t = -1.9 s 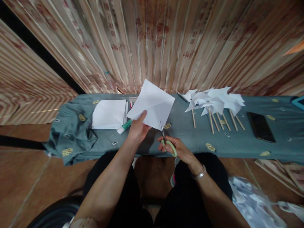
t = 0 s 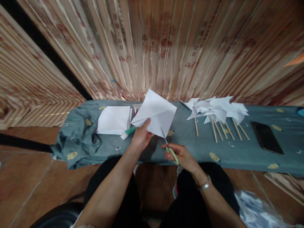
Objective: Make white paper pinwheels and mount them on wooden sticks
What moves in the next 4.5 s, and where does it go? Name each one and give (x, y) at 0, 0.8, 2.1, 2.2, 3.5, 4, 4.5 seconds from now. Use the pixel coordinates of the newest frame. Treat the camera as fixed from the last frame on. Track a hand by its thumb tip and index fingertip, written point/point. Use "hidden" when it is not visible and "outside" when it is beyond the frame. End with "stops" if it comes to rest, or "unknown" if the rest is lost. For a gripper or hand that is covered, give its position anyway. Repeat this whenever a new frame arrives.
square white paper sheet with diagonal cuts: (156, 113) (159, 115) (162, 119) (162, 118) (163, 120) (163, 120) (155, 115)
scissors with pale green handles: (167, 144) (168, 143) (170, 143) (169, 143) (170, 142) (170, 143) (173, 147)
left hand: (151, 119)/(150, 116) (153, 121)/(153, 118) (157, 123)/(157, 121) (157, 123)/(157, 121) (158, 125)/(158, 121) (159, 125)/(158, 122) (150, 121)/(150, 116)
right hand: (165, 155)/(161, 150) (165, 153)/(162, 148) (163, 152)/(162, 146) (163, 152)/(162, 147) (164, 151)/(164, 144) (164, 150)/(164, 144) (171, 159)/(167, 147)

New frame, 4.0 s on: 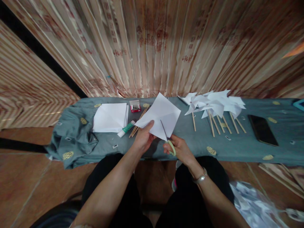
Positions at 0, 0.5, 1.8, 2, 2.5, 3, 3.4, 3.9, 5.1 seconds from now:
square white paper sheet with diagonal cuts: (160, 117) (151, 111) (165, 127) (159, 122) (147, 112) (151, 114) (152, 114) stops
scissors with pale green handles: (167, 139) (170, 143) (186, 127) (173, 137) (165, 145) (165, 143) stops
left hand: (155, 121)/(155, 118) (147, 117)/(146, 112) (167, 132)/(163, 125) unknown
right hand: (161, 146)/(162, 141) (169, 155)/(164, 143) (174, 135)/(177, 130) (169, 142)/(166, 140) (165, 154)/(160, 152) (163, 151)/(160, 151) stops

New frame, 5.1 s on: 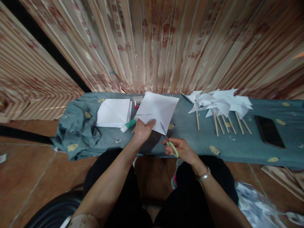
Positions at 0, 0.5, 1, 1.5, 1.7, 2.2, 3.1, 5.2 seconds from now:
square white paper sheet with diagonal cuts: (158, 111) (160, 114) (161, 115) (161, 115) (162, 116) (162, 116) (162, 116) hidden
left hand: (155, 120)/(153, 117) (158, 121)/(155, 117) stops

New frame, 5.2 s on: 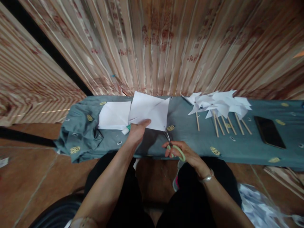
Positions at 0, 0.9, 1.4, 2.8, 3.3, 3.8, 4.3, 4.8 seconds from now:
square white paper sheet with diagonal cuts: hidden (153, 113) (154, 113) (156, 116) (158, 117) (159, 119) stops

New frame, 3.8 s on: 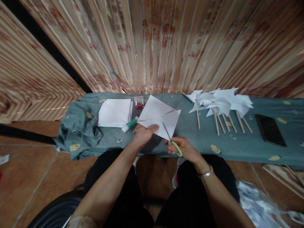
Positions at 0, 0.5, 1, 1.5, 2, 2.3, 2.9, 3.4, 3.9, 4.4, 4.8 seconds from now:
square white paper sheet with diagonal cuts: (159, 117) (160, 117) (159, 118) (160, 119) (160, 118) (153, 114) (162, 117) (162, 122) (162, 124) (161, 126) (158, 124)
scissors with pale green handles: (170, 139) (170, 138) (171, 138) (171, 138) (171, 137) (174, 140) (188, 126) (195, 125) (191, 126) (187, 128) (183, 127)
left hand: (159, 126)/(156, 120) (160, 126)/(156, 118) (160, 126)/(156, 118) (160, 127)/(156, 121) (161, 127)/(158, 121) (155, 122)/(152, 116) (162, 124)/(159, 118) (165, 125)/(160, 122) (157, 124)/(152, 112) (155, 122)/(154, 111) (170, 129)/(173, 121)
right hand: (166, 147)/(164, 146) (165, 148)/(165, 146) (165, 147)/(165, 146) (165, 147)/(165, 146) (165, 146)/(164, 146) (169, 151)/(169, 149) (183, 133)/(191, 123) (189, 130)/(199, 122) (191, 131)/(198, 125) (190, 130)/(192, 128) (187, 131)/(188, 128)

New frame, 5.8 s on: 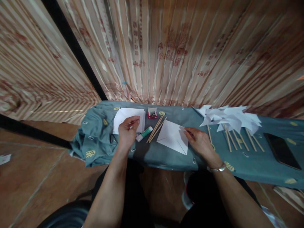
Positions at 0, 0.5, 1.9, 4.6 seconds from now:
green and white glue stick: (146, 132) (146, 132) (186, 131) (182, 128)
white glue stick cap: (139, 138) (138, 137) (151, 130) (150, 128)
left hand: (139, 121)/(139, 118) (141, 139)/(142, 134) (152, 132)/(154, 127) (178, 149)/(178, 140)
right hand: (185, 132)/(183, 129) (188, 137)/(185, 134) (187, 129)/(185, 132) (176, 131)/(178, 131)

